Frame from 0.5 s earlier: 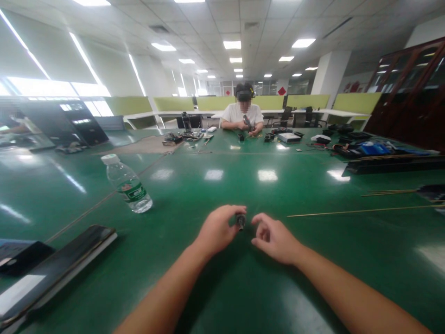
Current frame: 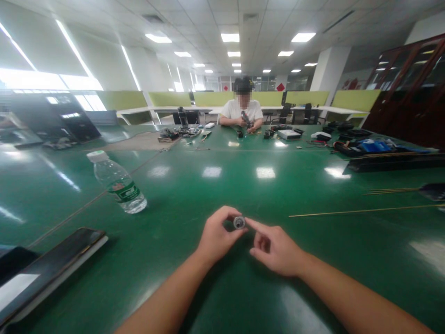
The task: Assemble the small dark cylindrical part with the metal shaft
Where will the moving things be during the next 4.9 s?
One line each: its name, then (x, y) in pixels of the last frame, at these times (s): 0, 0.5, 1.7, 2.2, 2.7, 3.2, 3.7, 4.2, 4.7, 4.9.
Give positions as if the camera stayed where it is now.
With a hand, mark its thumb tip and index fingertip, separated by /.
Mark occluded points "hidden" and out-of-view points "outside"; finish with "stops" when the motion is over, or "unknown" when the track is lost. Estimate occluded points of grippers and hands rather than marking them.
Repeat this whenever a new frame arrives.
small dark cylindrical part with metal shaft: (239, 223) (240, 223) (237, 219) (240, 224) (243, 225) (244, 229) (246, 231) stops
left hand: (245, 227)/(241, 219) (245, 229)/(241, 220) (247, 228)/(241, 221) (244, 228)/(242, 222) (247, 233)/(251, 218) (249, 237)/(249, 224) (251, 240)/(252, 225) stops
right hand: (253, 254)/(243, 221) (253, 254)/(243, 220) (253, 257)/(243, 219) (253, 256)/(243, 221) (257, 243)/(249, 219) (258, 240)/(253, 217) (260, 237)/(254, 231) (258, 237)/(255, 235) stops

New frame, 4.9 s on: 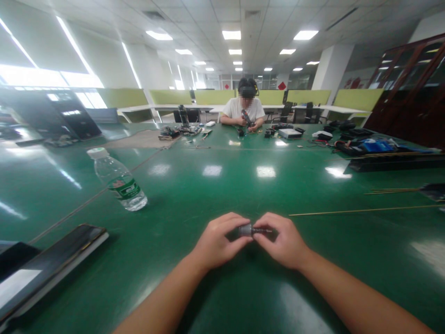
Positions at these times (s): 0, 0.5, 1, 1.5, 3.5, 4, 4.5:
small dark cylindrical part with metal shaft: (246, 230) (245, 229) (243, 226) (242, 225) (166, 206) (133, 237) (71, 294)
left hand: (250, 239)/(253, 225) (249, 238)/(251, 223) (246, 235)/(248, 221) (244, 233)/(246, 220) (174, 210)/(171, 204) unknown
right hand: (258, 235)/(254, 233) (257, 234)/(257, 232) (259, 231)/(259, 230) (260, 231)/(259, 229) (259, 230)/(260, 228) (256, 234)/(256, 233) (233, 239)/(237, 239)

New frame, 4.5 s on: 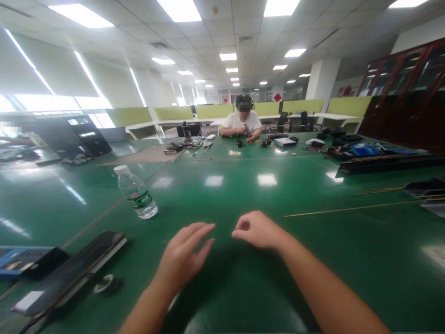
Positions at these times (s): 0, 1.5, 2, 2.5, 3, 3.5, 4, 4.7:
small dark cylindrical part with metal shaft: (106, 285) (106, 285) (162, 256) (203, 235) (233, 220) (235, 225) (236, 224) (237, 221)
right hand: (235, 237)/(238, 237) (246, 250)/(250, 249) (246, 250)/(250, 249) (245, 250)/(250, 249) (249, 235)/(249, 230) (244, 241)/(244, 237) (244, 242)/(246, 238) (244, 243)/(248, 239)

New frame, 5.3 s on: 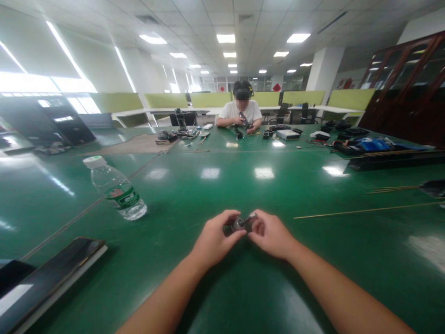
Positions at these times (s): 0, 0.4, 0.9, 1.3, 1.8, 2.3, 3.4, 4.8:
right hand: (252, 236)/(249, 227) (254, 230)/(249, 219) (252, 232)/(248, 225) (251, 232)/(248, 229) (251, 232)/(248, 230) (251, 232)/(248, 229) (251, 230)/(251, 228) (255, 227)/(254, 225)

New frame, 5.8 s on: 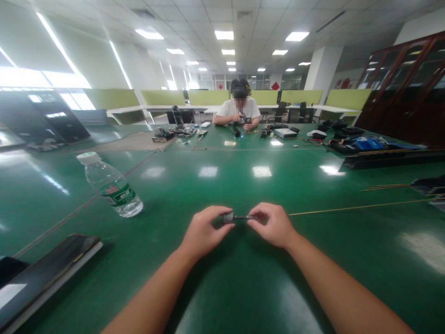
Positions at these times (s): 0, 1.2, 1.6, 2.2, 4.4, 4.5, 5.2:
small dark cylindrical part with metal shaft: (229, 218) (156, 228) (123, 258) (47, 328) hidden hidden (227, 214)
left hand: (231, 225)/(232, 212) (170, 231)/(161, 222) unknown
right hand: (251, 222)/(250, 220) (247, 223)/(247, 221) (244, 230)/(243, 228) (237, 247)/(239, 244) (236, 260)/(235, 254) (235, 261)/(235, 254) (246, 231)/(243, 221)

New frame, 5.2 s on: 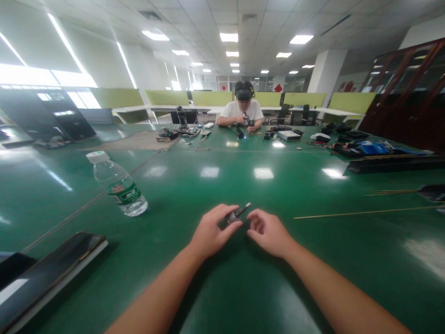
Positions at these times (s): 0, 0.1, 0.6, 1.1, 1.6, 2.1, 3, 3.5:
small dark cylindrical part with metal shaft: (234, 216) (232, 220) (237, 226) stops
left hand: (238, 225)/(240, 210) (238, 226)/(238, 209) (243, 234)/(243, 223) stops
right hand: (251, 233)/(248, 223) (251, 233)/(248, 222) (250, 234)/(245, 223) (251, 234)/(246, 226) (250, 235)/(246, 230) stops

